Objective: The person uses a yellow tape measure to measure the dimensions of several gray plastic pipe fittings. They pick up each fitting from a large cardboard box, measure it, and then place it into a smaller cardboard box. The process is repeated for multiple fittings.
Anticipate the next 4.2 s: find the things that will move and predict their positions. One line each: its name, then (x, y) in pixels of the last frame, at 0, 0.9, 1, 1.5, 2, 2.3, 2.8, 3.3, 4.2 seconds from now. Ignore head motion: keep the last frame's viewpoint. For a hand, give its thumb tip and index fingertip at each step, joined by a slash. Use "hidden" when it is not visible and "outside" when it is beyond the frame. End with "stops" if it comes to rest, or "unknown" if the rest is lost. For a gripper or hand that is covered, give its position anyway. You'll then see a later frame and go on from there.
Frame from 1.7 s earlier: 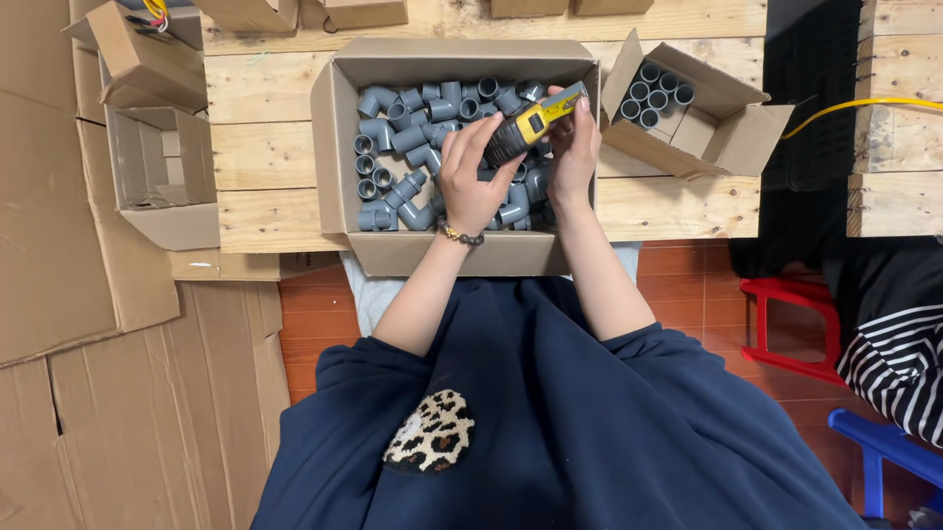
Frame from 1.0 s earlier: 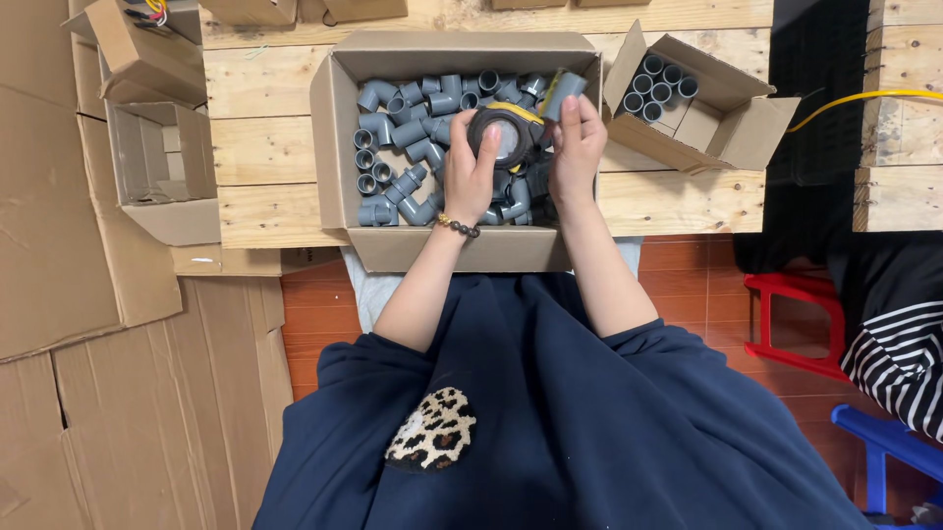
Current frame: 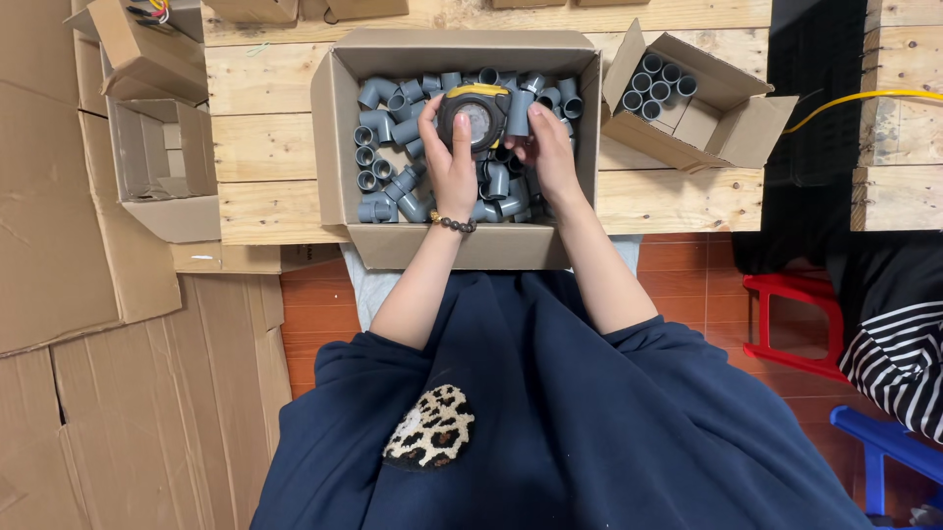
yellow and black tape measure: (474, 119) (487, 126) (495, 132) (510, 138) (479, 125) (490, 130) (499, 134) (509, 141) (514, 124)
gray straight pipe fitting: (519, 113) (533, 117) (543, 114) (563, 104) (533, 119) (536, 117) (548, 110) (558, 108) (562, 86)
left hand: (457, 120)/(443, 100) (470, 125)/(457, 95) (478, 129)/(470, 97) (496, 134)/(489, 101) (461, 128)/(447, 97) (469, 129)/(459, 98) (482, 130)/(474, 100) (492, 136)/(487, 105) (515, 143)/(496, 110)
right hand: (530, 107)/(516, 125) (539, 110)/(519, 109) (547, 107)/(531, 117) (579, 99)/(549, 97) (539, 108)/(521, 106) (541, 111)/(524, 105) (552, 107)/(534, 106) (569, 100)/(553, 84) (584, 96)/(550, 66)

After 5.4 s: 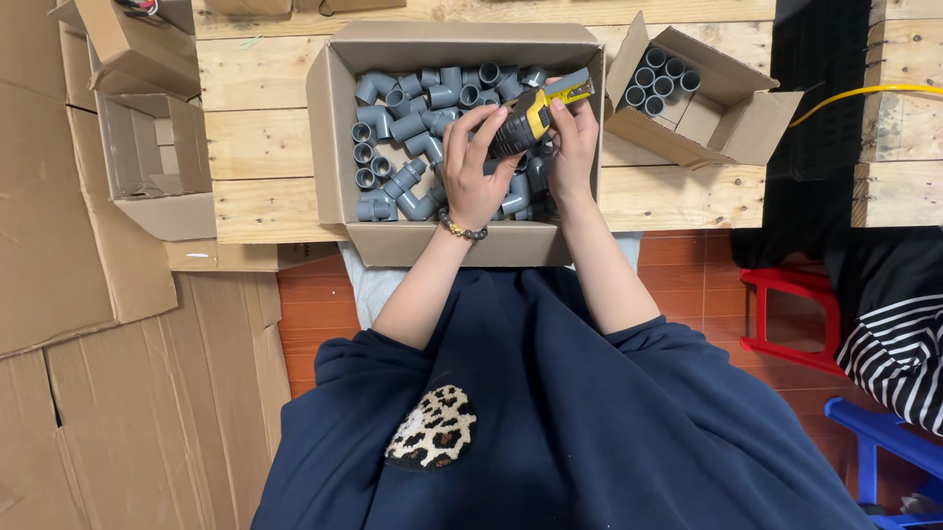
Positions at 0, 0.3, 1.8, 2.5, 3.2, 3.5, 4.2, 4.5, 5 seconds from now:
yellow and black tape measure: (520, 125) (520, 126) (498, 124) (517, 141) (480, 124) (480, 125) (494, 127) (520, 146) (512, 119)
gray straight pipe fitting: (569, 84) (569, 84) (562, 89) (578, 96) (532, 111) (542, 111) (540, 109) (569, 103) (563, 77)
left hand: (519, 142)/(501, 111) (520, 142)/(502, 110) (490, 133)/(471, 110) (499, 132)/(499, 106) (461, 127)/(451, 98) (461, 128)/(448, 100) (478, 130)/(465, 98) (511, 141)/(509, 110) (509, 137)/(485, 101)
right hand: (555, 101)/(550, 83) (569, 98)/(550, 85) (572, 98)/(552, 89) (580, 92)/(556, 100) (544, 106)/(522, 109) (523, 119)/(555, 110) (542, 104)/(524, 86) (582, 91)/(558, 78) (572, 95)/(543, 66)

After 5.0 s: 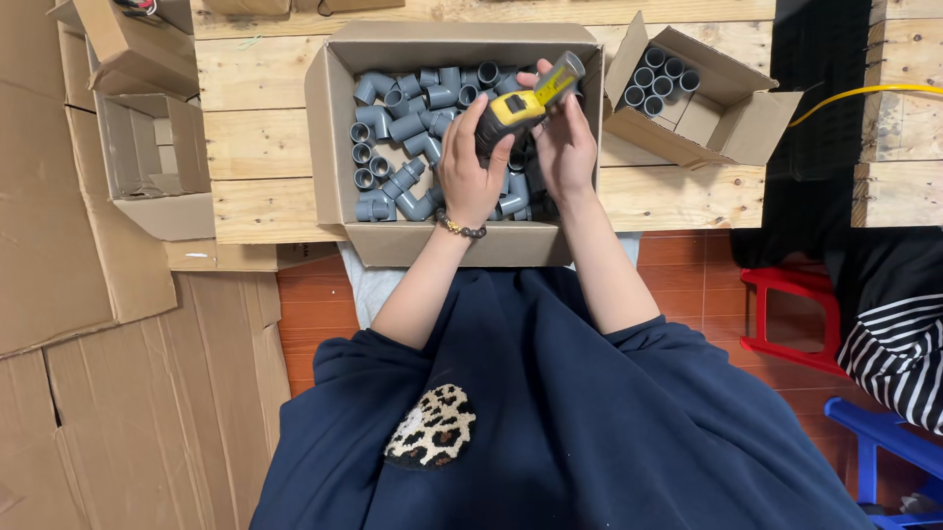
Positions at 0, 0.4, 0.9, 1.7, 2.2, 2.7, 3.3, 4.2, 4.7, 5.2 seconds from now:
yellow and black tape measure: (510, 119) (515, 125) (520, 125) (515, 123) (513, 152) (485, 153) (478, 142) (482, 145) stops
gray straight pipe fitting: (561, 77) (568, 83) (570, 84) (570, 85) (578, 112) (579, 123) (716, 92) (689, 105) (683, 101) (681, 101)
left hand: (507, 137)/(483, 101) (518, 141)/(492, 108) (522, 144)/(497, 110) (517, 141)/(490, 104) (501, 139)/(495, 112) (443, 151)/(452, 116) (443, 138)/(449, 107) (452, 137)/(455, 110) stops
right hand: (570, 95)/(542, 66) (581, 95)/(548, 63) (568, 92)/(548, 70) (587, 93)/(556, 62) (586, 101)/(555, 108) (566, 121)/(562, 127) (690, 108)/(701, 93) (665, 118)/(698, 102) (682, 103)/(687, 107) (687, 106)/(684, 106)

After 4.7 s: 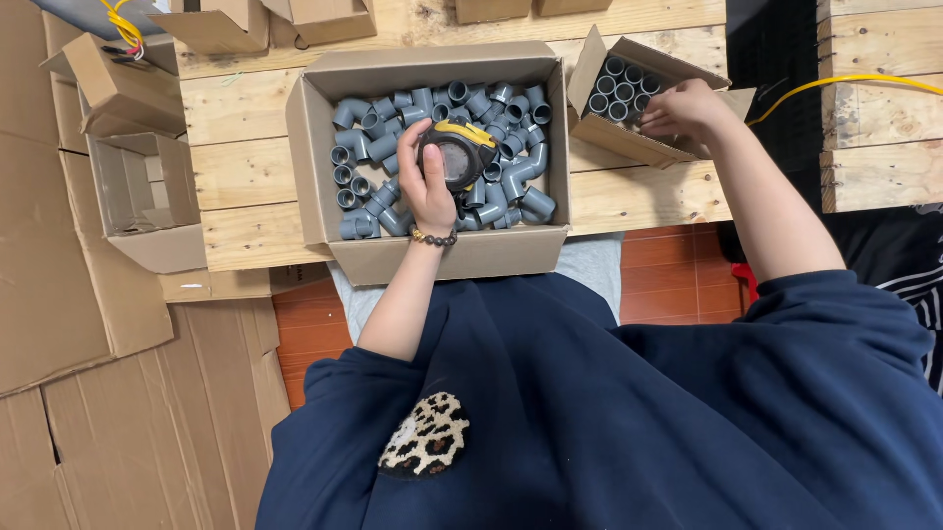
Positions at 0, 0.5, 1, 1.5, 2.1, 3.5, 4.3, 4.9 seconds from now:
yellow and black tape measure: (455, 155) (455, 154) (454, 153) (440, 149) (336, 186) (337, 183) (451, 138) (472, 150)
gray straight pipe fitting: hidden hidden hidden hidden hidden (430, 113) (501, 129) (517, 113)
left hand: (426, 149)/(426, 124) (427, 147)/(428, 123) (425, 147)/(427, 122) (408, 145)/(416, 122) (296, 197)/(303, 166) (295, 187)/(309, 160) (423, 130)/(417, 108) (454, 141)/(452, 113)
right hand: (645, 105)/(650, 108) (650, 107)/(648, 107) (662, 106)/(659, 106) (668, 83)/(684, 78) (512, 123)/(511, 115) (431, 107)/(435, 117) (511, 113)/(487, 110) (529, 103)/(504, 100)

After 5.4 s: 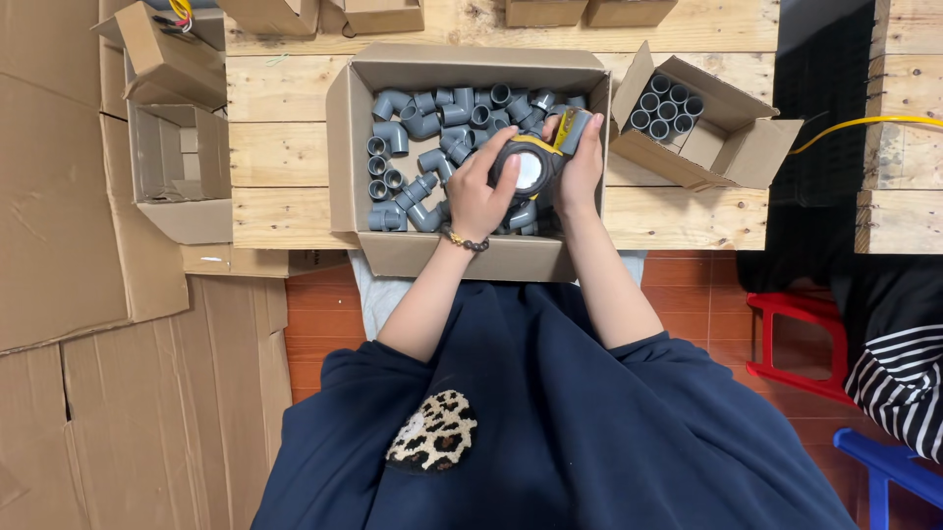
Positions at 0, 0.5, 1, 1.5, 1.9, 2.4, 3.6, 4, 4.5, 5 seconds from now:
yellow and black tape measure: (526, 166) (514, 146) (533, 162) (534, 157) (528, 161) (532, 162) (526, 163) (525, 163) (512, 157) (496, 153)
gray straight pipe fitting: (575, 131) (572, 122) (586, 128) (588, 131) (581, 131) (589, 134) (576, 124) (575, 124) (569, 123) (551, 121)
left hand: (514, 157)/(517, 128) (516, 155)/(490, 119) (543, 182)/(527, 144) (546, 172)/(523, 120) (541, 173)/(520, 129) (543, 174)/(525, 132) (540, 171)/(521, 139) (539, 171)/(519, 138) (526, 168)/(494, 129) (504, 157)/(477, 126)
right hand: (600, 117)/(562, 108) (599, 112)/(559, 94) (563, 117)/(555, 97) (562, 120)/(564, 94) (563, 120)/(553, 101) (597, 116)/(568, 96) (615, 113)/(556, 85) (610, 112)/(552, 93) (597, 117)/(542, 98) (575, 121)/(529, 101)

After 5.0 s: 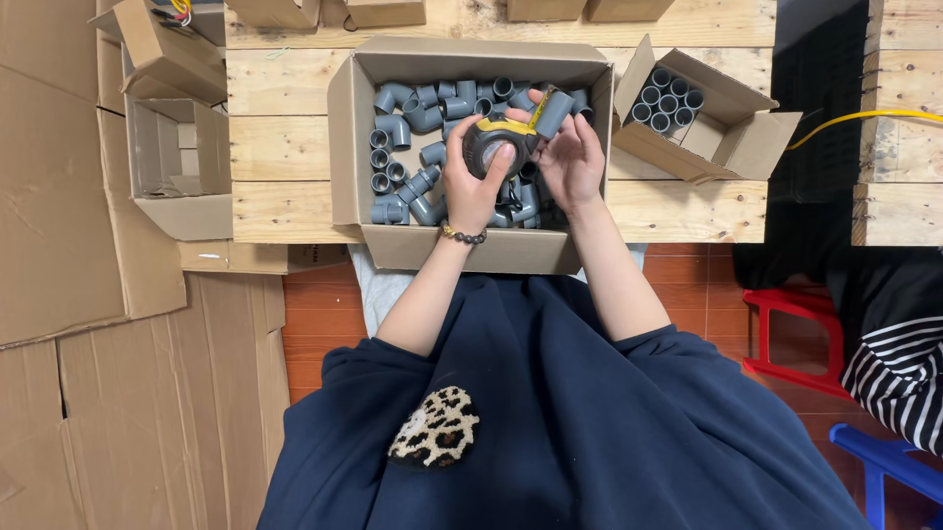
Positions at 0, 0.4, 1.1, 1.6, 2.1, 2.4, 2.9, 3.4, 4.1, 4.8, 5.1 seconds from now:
yellow and black tape measure: (498, 146) (501, 143) (516, 155) (517, 154) (514, 150) (515, 151) (516, 152) (502, 145) (480, 142) stops
gray straight pipe fitting: (553, 113) (551, 105) (557, 107) (560, 110) (559, 107) (560, 108) (559, 108) (551, 109) (547, 131) (526, 132) (528, 138)
left hand: (506, 149)/(479, 119) (516, 150)/(482, 119) (525, 162)/(517, 132) (527, 163)/(518, 133) (527, 158)/(511, 129) (527, 159)/(512, 130) (528, 159)/(513, 130) (515, 153)/(481, 117) (484, 136)/(453, 116) stops
right hand: (576, 113)/(531, 94) (571, 118)/(545, 80) (577, 108)/(561, 89) (577, 105)/(560, 97) (543, 119)/(545, 102) (546, 117)/(546, 102) (560, 111)/(547, 103) (567, 110)/(554, 97) (556, 112)/(536, 112) (534, 126)/(538, 129) (526, 129)/(519, 116)

